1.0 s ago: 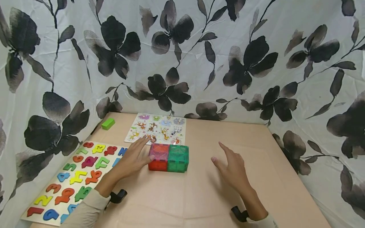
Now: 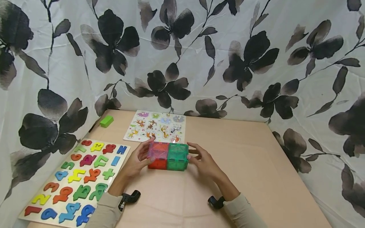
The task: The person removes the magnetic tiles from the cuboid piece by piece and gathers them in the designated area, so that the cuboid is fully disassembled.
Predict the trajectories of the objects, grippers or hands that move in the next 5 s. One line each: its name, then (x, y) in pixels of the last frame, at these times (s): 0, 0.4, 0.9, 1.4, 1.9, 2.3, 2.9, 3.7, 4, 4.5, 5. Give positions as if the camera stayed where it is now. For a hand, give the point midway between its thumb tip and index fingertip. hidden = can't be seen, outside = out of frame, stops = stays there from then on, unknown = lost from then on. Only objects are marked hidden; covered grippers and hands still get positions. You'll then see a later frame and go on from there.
green square magnetic tile: (188, 158) (190, 157) (195, 151) (196, 137) (193, 135) stops
green square magnetic tile: (178, 151) (178, 151) (178, 151) (178, 151) (178, 151) (178, 151) (176, 152) (206, 135) (213, 134) (213, 138) (213, 138)
right hand: (186, 151) (190, 152) (199, 148) (200, 135) (199, 135) (185, 149) (180, 152) (210, 134) (217, 134) (219, 135) (192, 155)

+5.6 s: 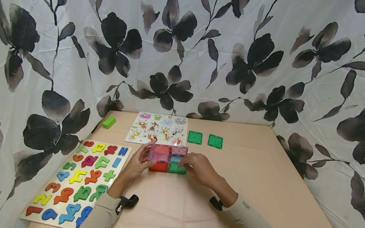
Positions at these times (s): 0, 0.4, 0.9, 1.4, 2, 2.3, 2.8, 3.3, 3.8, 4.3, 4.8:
green square magnetic tile: (177, 168) (191, 162) (223, 146) (236, 143) stops
pink square magnetic tile: (179, 151) (179, 151) (179, 151) (179, 151) (179, 151) (179, 151) (179, 151) (190, 149) (199, 154) (200, 156) (202, 157)
right hand: (181, 168) (197, 163) (230, 148) (243, 144) (227, 144) (199, 150) (180, 152) (194, 149) (204, 157) (194, 160) (178, 168)

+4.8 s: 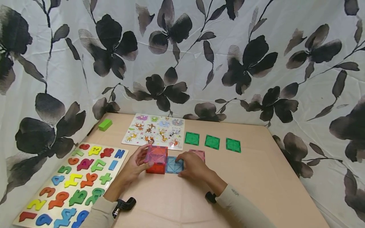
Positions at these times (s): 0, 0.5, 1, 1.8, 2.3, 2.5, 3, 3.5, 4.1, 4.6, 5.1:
blue square magnetic tile: (175, 165) (180, 163) (205, 157) (218, 159) stops
pink square magnetic tile: (157, 155) (157, 155) (157, 155) (157, 155) (157, 155) (157, 155) (157, 154) (160, 152) (190, 147) (218, 152) (235, 160)
right hand: (175, 169) (182, 167) (207, 161) (211, 157) (169, 156) (161, 156) (159, 155) (164, 152) (194, 149) (222, 152) (240, 160)

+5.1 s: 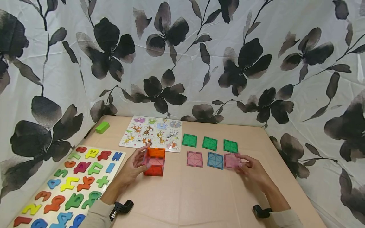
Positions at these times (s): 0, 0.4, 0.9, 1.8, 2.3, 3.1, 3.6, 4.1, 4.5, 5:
pink square magnetic tile: (233, 161) (234, 162) (237, 164) stops
red square magnetic tile: (153, 170) (153, 170) (153, 170) (153, 170) (153, 170) (173, 169) (195, 177) (197, 182) (202, 180) (202, 180)
right hand: (237, 161) (241, 162) (245, 164) (181, 159) (152, 175) (174, 170) (196, 178) (200, 184) (190, 176) (164, 167)

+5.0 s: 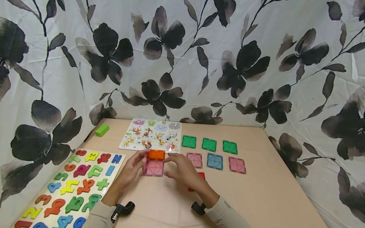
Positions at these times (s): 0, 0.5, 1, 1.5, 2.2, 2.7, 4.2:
orange square magnetic tile: (156, 155) (155, 154) (157, 156) (160, 155) (181, 152) (201, 155) (219, 181)
right hand: (163, 169) (155, 163) (157, 161) (160, 159) (185, 157) (208, 160) (220, 181)

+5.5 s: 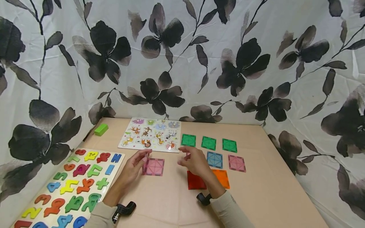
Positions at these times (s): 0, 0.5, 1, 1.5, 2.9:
pink square magnetic tile: (154, 167) (154, 167) (153, 167) (157, 170) (223, 170)
pink square magnetic tile: (145, 162) (145, 162) (144, 162) (143, 163) (164, 166)
left hand: (146, 155) (146, 155) (146, 155) (143, 156) (158, 162)
right hand: (176, 156) (157, 165) (155, 172) (158, 173) (223, 173)

